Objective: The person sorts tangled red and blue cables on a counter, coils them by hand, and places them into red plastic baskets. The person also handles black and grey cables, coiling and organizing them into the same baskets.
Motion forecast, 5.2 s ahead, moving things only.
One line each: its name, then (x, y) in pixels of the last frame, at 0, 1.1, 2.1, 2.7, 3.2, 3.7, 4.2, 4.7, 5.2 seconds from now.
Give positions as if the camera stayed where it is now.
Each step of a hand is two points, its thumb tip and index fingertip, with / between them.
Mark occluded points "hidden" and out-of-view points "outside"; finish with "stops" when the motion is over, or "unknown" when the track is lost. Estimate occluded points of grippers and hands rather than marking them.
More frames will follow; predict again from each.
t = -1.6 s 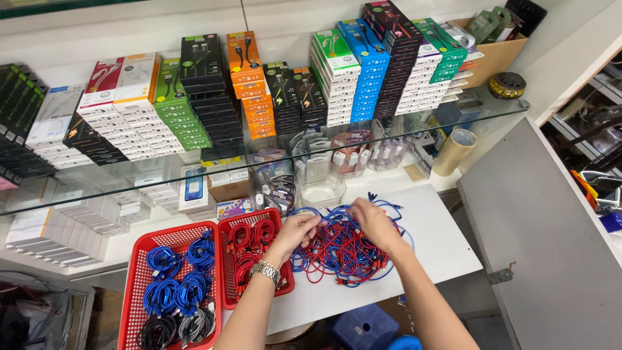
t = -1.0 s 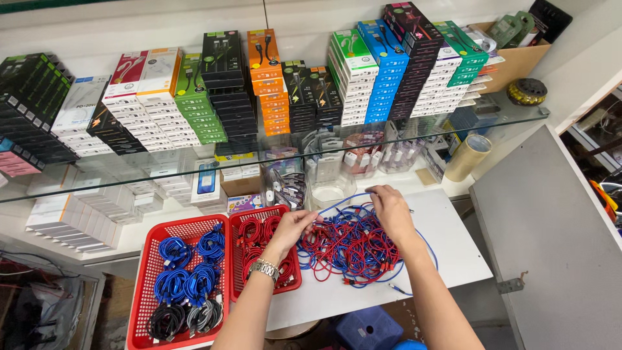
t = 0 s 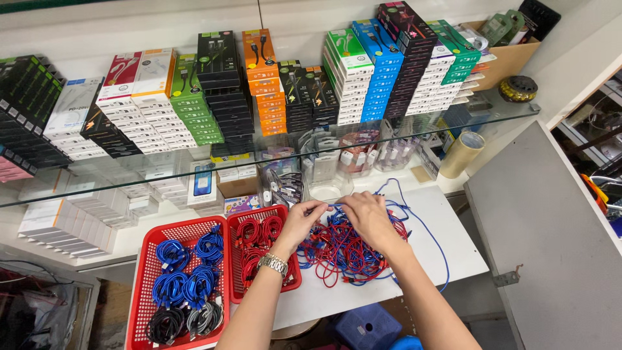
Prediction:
blue braided charging cable: (379, 192) (327, 237) (318, 234) (316, 214) (338, 215) (308, 201) (335, 214) (326, 206) (296, 202)
left hand: (325, 206)/(331, 209) (291, 191)/(297, 190) (296, 191)/(306, 191) (322, 206)/(328, 203) (328, 212)/(336, 221) (319, 201)/(319, 201) (326, 204)/(333, 215) (313, 195)/(322, 202) (283, 196)/(289, 199)
right hand: (345, 207)/(345, 200) (323, 245)/(325, 246) (334, 266)/(335, 266) (319, 271)/(317, 278) (357, 200)/(354, 207) (318, 243)/(323, 252) (352, 207)/(348, 214) (345, 221)/(346, 229) (360, 201)/(355, 210)

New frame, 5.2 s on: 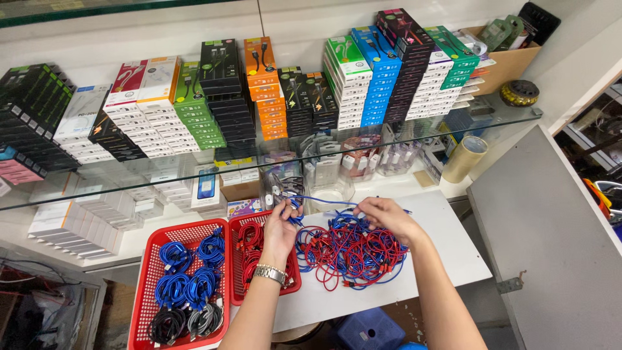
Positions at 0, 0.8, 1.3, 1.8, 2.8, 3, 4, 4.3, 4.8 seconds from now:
blue braided charging cable: (296, 205) (309, 226) (292, 212) (302, 205) (271, 192) (276, 224) (310, 229) (323, 227) (317, 225)
left hand: (284, 199)/(290, 203) (319, 227)/(309, 231) (280, 196)/(285, 207) (309, 204)/(309, 204) (278, 191)/(282, 191) (295, 233)/(289, 245) (311, 217)/(319, 226) (317, 224)/(323, 222) (316, 224)/(314, 219)
right hand: (360, 205)/(355, 214) (328, 234)/(323, 230) (354, 199)/(349, 196) (312, 251)/(318, 252) (304, 254)/(294, 255) (317, 248)/(313, 249) (321, 222)/(323, 223) (329, 217)/(332, 220) (324, 219)/(326, 216)

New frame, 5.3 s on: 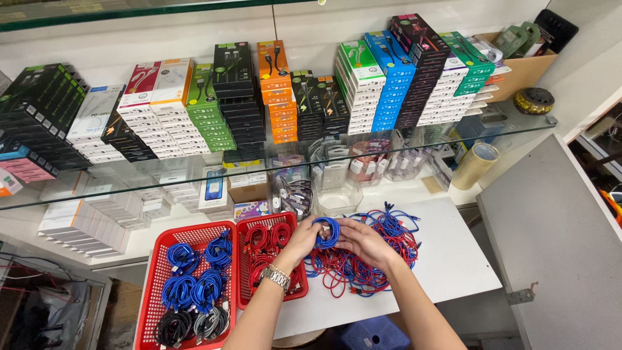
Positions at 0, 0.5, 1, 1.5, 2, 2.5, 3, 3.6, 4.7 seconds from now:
blue braided charging cable: (326, 232) (313, 225) (320, 221) (313, 224) (289, 234) (234, 253) (209, 242) (212, 232) (222, 248)
left hand: (319, 223)/(325, 225) (314, 220)/(317, 214) (316, 218)/(312, 211) (311, 222)/(313, 217) (296, 237)/(287, 227) (228, 259)/(223, 255) (202, 247)/(198, 246) (214, 233)/(208, 230) (345, 239)/(345, 238)
right hand: (342, 228)/(331, 221) (353, 222)/(346, 216) (333, 224)/(330, 222) (322, 221)/(320, 218) (296, 229)/(296, 219) (239, 245)/(235, 237) (217, 235)/(219, 226) (221, 234)/(220, 223) (372, 256)/(383, 250)

